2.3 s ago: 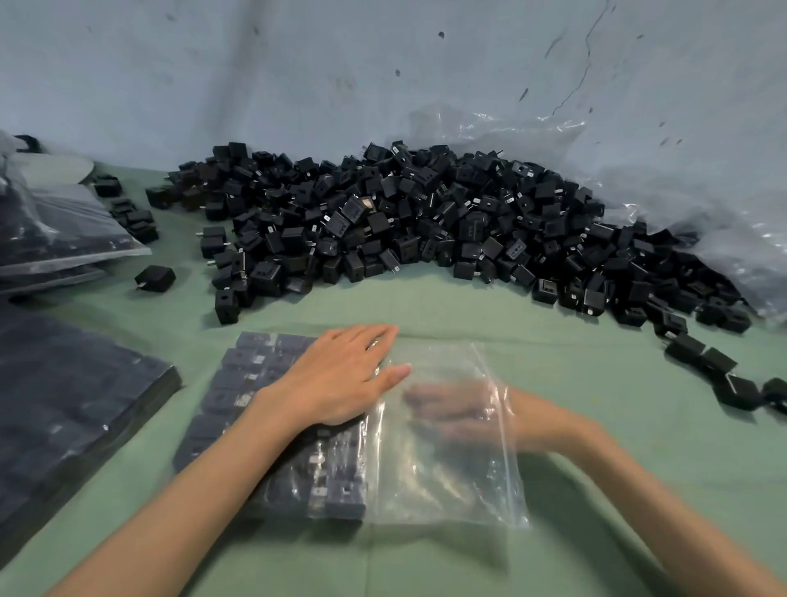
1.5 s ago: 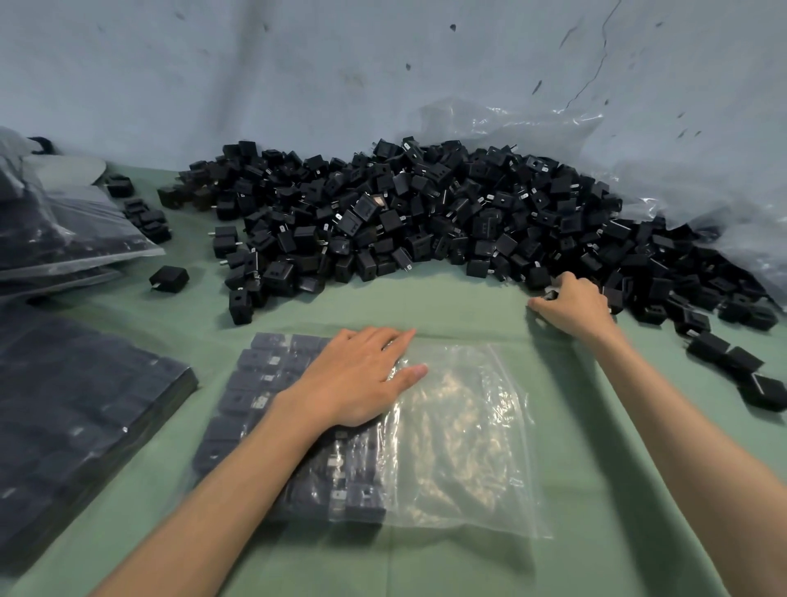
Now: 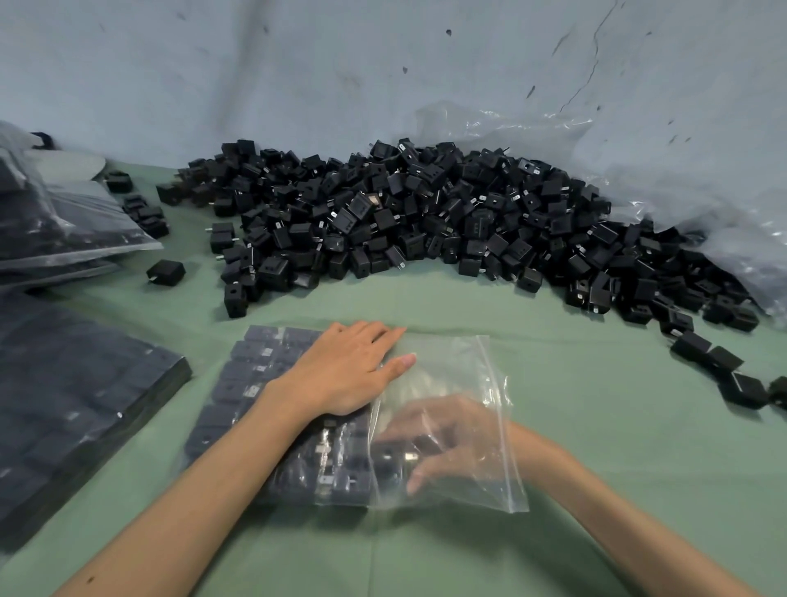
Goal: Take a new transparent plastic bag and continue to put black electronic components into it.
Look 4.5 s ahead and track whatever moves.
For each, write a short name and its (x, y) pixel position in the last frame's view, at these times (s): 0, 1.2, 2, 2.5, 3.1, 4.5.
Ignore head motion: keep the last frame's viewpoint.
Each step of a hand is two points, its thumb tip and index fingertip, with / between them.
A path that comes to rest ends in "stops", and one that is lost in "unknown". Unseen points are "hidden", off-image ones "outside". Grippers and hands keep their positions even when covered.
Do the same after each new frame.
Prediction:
black USB charger: (396, 458) (396, 472) (393, 484) stops
black USB charger: (530, 279) (530, 279) (530, 279) (530, 279) (531, 277) (398, 447)
right hand: (392, 467)/(366, 428) (403, 476)/(370, 420) (401, 482)/(386, 458) (427, 459)/(398, 441) (523, 284)/(530, 264) (402, 461)/(384, 429)

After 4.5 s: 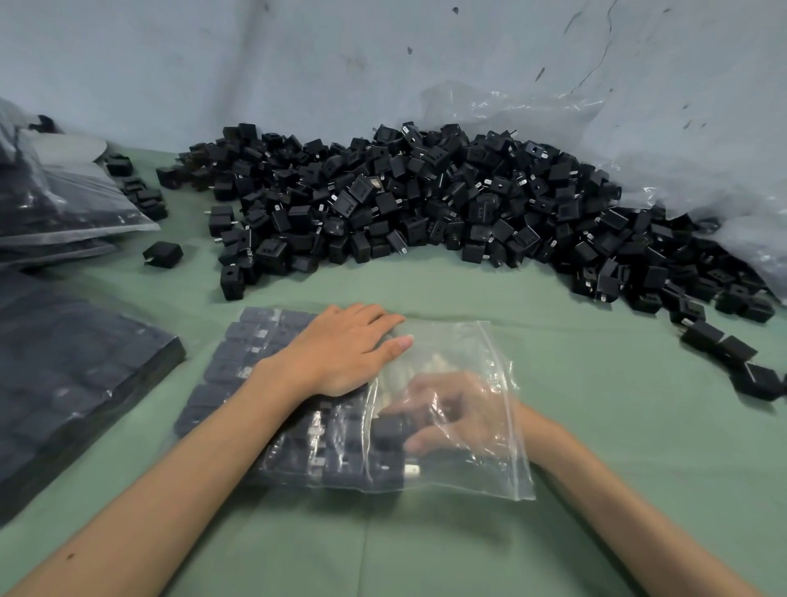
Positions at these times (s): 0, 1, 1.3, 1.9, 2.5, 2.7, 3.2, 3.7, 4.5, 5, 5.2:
black USB charger: (606, 287) (604, 282) (608, 287) (576, 316) (453, 382) (419, 389) (389, 412) stops
black USB charger: (584, 283) (584, 283) (584, 283) (584, 283) (584, 283) (584, 283) (584, 283) (557, 284) (483, 386) (394, 381) (387, 384)
left hand: (409, 335)/(407, 309) (409, 337)/(406, 310) (409, 337)/(406, 310) (408, 335)/(406, 310) (408, 335)/(406, 310) (408, 336)/(408, 310) (408, 335)/(408, 307) (401, 315)/(408, 301) (378, 287)/(395, 292) (385, 296)/(397, 301) (391, 302)/(393, 319)
right hand: (397, 445)/(379, 412) (564, 296)/(575, 270) (575, 305)/(602, 287) (569, 328)/(561, 302) (452, 392)/(422, 367) (403, 392)/(388, 388) (393, 407)/(373, 389) (536, 290)/(546, 272) (481, 399)/(454, 383) (393, 363)/(385, 375) (387, 363)/(380, 374)

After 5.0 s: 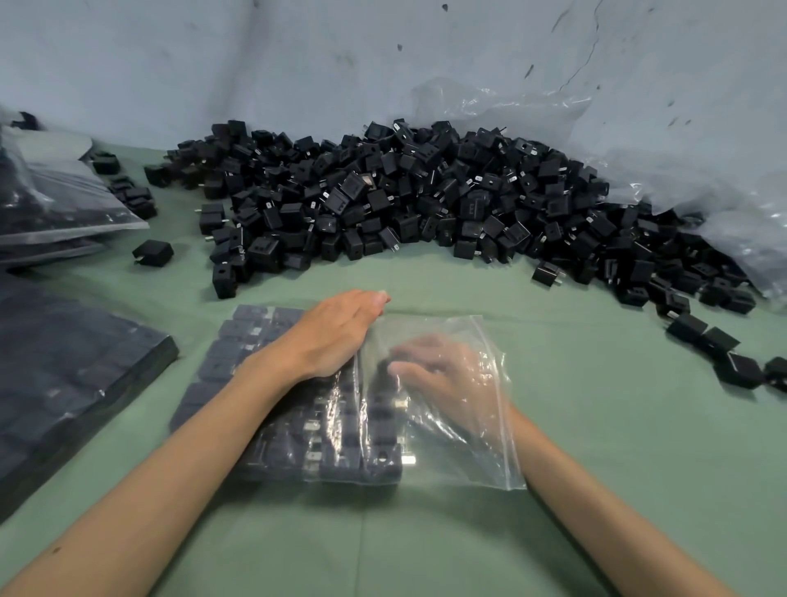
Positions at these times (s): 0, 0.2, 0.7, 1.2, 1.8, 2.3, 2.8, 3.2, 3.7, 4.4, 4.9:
black USB charger: (545, 275) (545, 275) (545, 275) (541, 273) (486, 374) (384, 360) stops
black USB charger: hidden hidden hidden hidden hidden hidden (484, 248) (489, 246) (475, 245) (531, 358) (415, 349)
left hand: (378, 292)/(390, 297) (384, 298)/(386, 315) (410, 343)/(396, 308) (412, 348)/(395, 308) (407, 335)/(396, 308) (400, 320)/(399, 312) (409, 341)/(395, 308) (410, 342)/(396, 309) (408, 340)/(396, 311) (405, 335)/(395, 308) (391, 324)/(394, 308)
right hand: (387, 358)/(379, 371) (381, 358)/(374, 369) (403, 388)/(378, 363) (527, 283)/(533, 261) (484, 384)/(454, 364) (383, 352)/(376, 340) (489, 351)/(474, 355) (461, 252)/(469, 229) (451, 251)/(461, 229) (525, 373)/(511, 358) (419, 356)/(407, 345)

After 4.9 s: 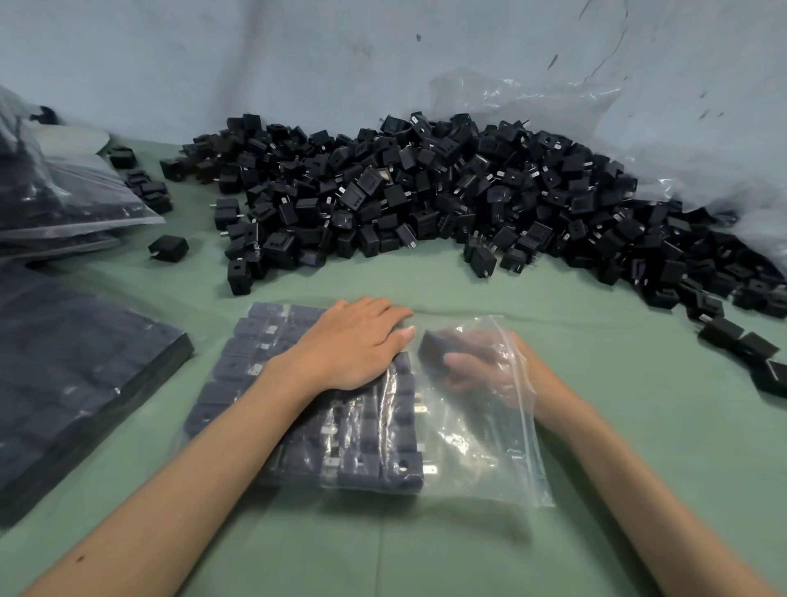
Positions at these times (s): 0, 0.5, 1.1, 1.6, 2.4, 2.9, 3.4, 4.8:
black USB charger: (437, 351) (408, 343) hidden hidden (398, 343) stops
black USB charger: (482, 261) (482, 261) (482, 261) (485, 258) (462, 360) (447, 339) (410, 329) (410, 327)
left hand: (410, 324)/(412, 307) (413, 321)/(417, 309) (417, 329)/(411, 285) (416, 329)/(415, 285) (411, 324)/(411, 287) (401, 318)/(407, 285) (406, 323)/(414, 294) (448, 323)/(447, 329)
right hand: (439, 358)/(426, 346) (414, 344)/(393, 338) (529, 352)/(495, 358) (466, 265)/(479, 253) (440, 370)/(423, 331) (431, 344)/(426, 351) (439, 338)/(421, 316) (438, 348)/(420, 342)

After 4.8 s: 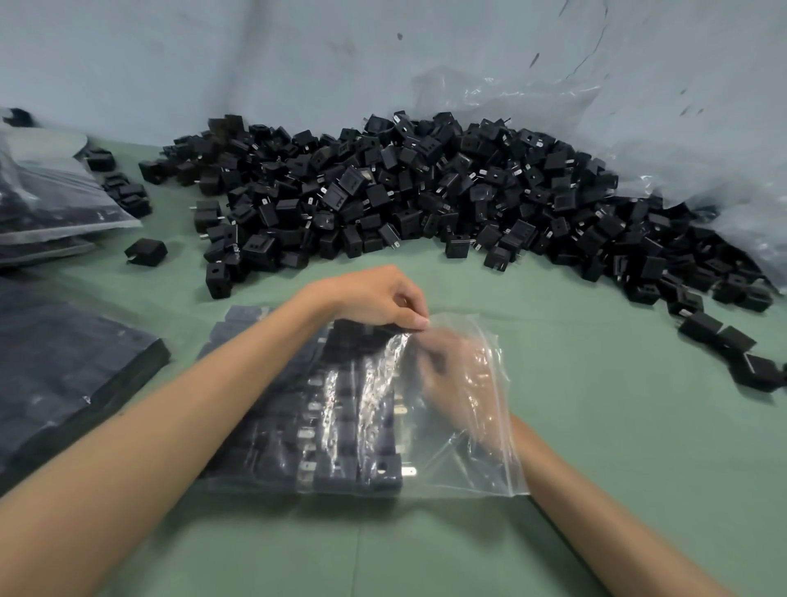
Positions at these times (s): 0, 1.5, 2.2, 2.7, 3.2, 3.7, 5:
black USB charger: (497, 259) (505, 270) (470, 422) (443, 462) (436, 451) (431, 463) (433, 473)
left hand: (429, 323)/(428, 330) (378, 305)/(375, 321) (376, 303)/(370, 324) (378, 304)/(377, 318) stops
right hand: (420, 348)/(402, 343) (498, 281)/(489, 267) (467, 424)/(435, 407) (447, 463)/(424, 447) (442, 459)/(456, 434) (433, 469)/(409, 426) (444, 475)/(445, 454)

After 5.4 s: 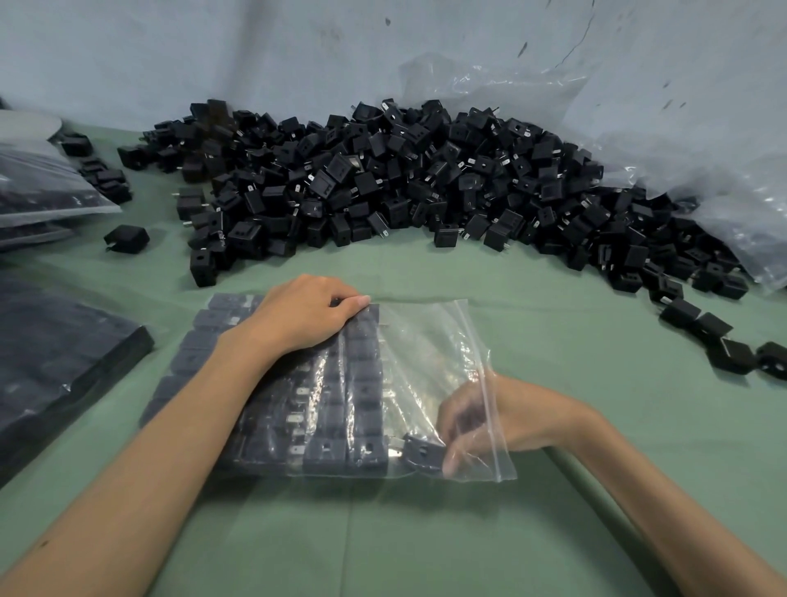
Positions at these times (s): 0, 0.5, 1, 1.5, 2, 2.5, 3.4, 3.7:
black USB charger: (446, 238) (446, 238) (446, 238) (448, 244) (486, 286) (478, 384) (425, 416) (419, 415)
right hand: (433, 463)/(444, 460) (488, 401)/(482, 409) (440, 249)/(428, 222) (459, 249)/(442, 231) (471, 302)/(477, 285) (476, 395)/(471, 388) (438, 422)/(428, 409) (440, 423)/(426, 415)

